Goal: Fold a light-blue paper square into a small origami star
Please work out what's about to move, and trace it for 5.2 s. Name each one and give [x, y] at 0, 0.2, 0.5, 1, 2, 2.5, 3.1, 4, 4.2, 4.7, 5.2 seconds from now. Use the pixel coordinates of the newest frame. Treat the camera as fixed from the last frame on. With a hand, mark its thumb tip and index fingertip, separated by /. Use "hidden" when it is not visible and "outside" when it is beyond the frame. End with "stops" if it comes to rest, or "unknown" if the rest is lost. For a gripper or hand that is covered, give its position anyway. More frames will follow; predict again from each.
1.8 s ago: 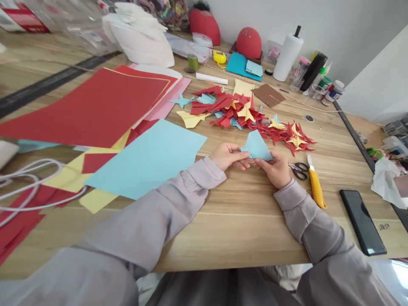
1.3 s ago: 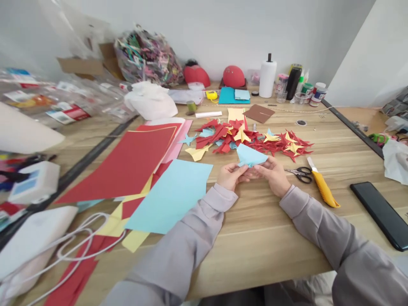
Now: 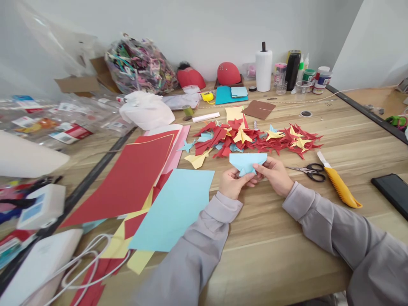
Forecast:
right hand: [253, 166]/[256, 167] [253, 166]/[254, 166] [252, 166]/[254, 167] [252, 166]/[253, 167] [248, 173]/[252, 171] [251, 169]/[258, 174] [252, 165]/[257, 171] [252, 166]/[259, 175] [249, 172]/[257, 176] [251, 167]/[255, 172] [250, 170]/[254, 173]

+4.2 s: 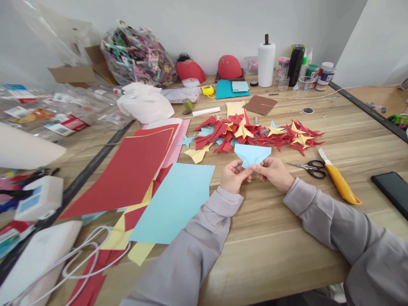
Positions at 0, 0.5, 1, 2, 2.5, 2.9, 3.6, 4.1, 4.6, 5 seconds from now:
right hand: [250, 167]/[258, 172] [252, 162]/[256, 168] [251, 165]/[255, 169] [253, 162]/[257, 166] [252, 164]/[258, 169] [258, 154]/[260, 168] [256, 157]/[259, 167] stops

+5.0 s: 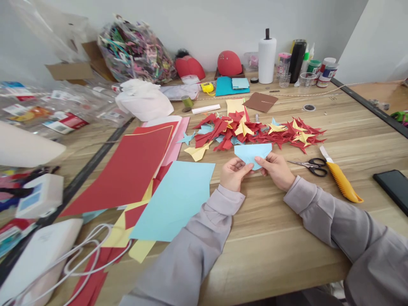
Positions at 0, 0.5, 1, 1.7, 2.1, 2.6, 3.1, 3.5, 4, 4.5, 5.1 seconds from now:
small folded light-blue paper: [252, 154] [250, 152] [250, 154] [247, 158] [245, 161] [243, 160] [248, 157] [249, 161] [250, 161] [253, 157] [255, 156]
left hand: [256, 164]/[249, 160] [253, 161]/[247, 164] [253, 163]/[246, 159] [259, 169]/[248, 162] [258, 167]/[250, 163] [254, 163]/[246, 162] [259, 169]/[251, 165] [259, 171]/[253, 169] [259, 171]/[251, 170] [254, 164]/[248, 159] [255, 163]/[245, 166]
right hand: [255, 157]/[260, 165] [247, 173]/[253, 173] [248, 170]/[255, 173] [246, 176]/[254, 179] [246, 176]/[255, 181] [246, 173]/[257, 180] [252, 161]/[259, 169] [255, 157]/[261, 175] [267, 146]/[261, 173] [257, 156]/[259, 173] [246, 172]/[258, 176]

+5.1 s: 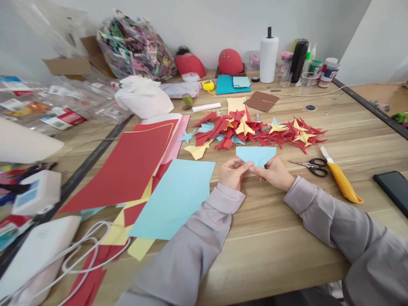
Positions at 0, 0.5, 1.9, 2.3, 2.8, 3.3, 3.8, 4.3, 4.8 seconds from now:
left hand: [256, 163]/[245, 166] [252, 159]/[243, 166] [264, 170]/[256, 164] [261, 169]/[255, 165] [259, 167]/[252, 164] [257, 163]/[252, 162] [252, 161]/[246, 159] [243, 160]/[237, 152] [245, 158]/[245, 157]
right hand: [247, 172]/[259, 176] [247, 173]/[256, 175] [254, 159]/[259, 169] [263, 150]/[260, 171] [264, 149]/[263, 166] [256, 156]/[260, 168] [251, 164]/[258, 170] [260, 152]/[261, 166] [264, 149]/[260, 164]

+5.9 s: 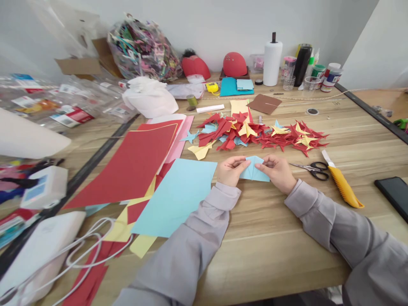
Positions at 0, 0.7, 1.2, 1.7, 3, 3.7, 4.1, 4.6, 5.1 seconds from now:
right hand: [254, 167]/[261, 166] [257, 162]/[259, 165] [258, 161]/[258, 165] [259, 159]/[259, 162] [255, 166]/[258, 161] [256, 163]/[259, 163] [257, 161]/[260, 163] stops

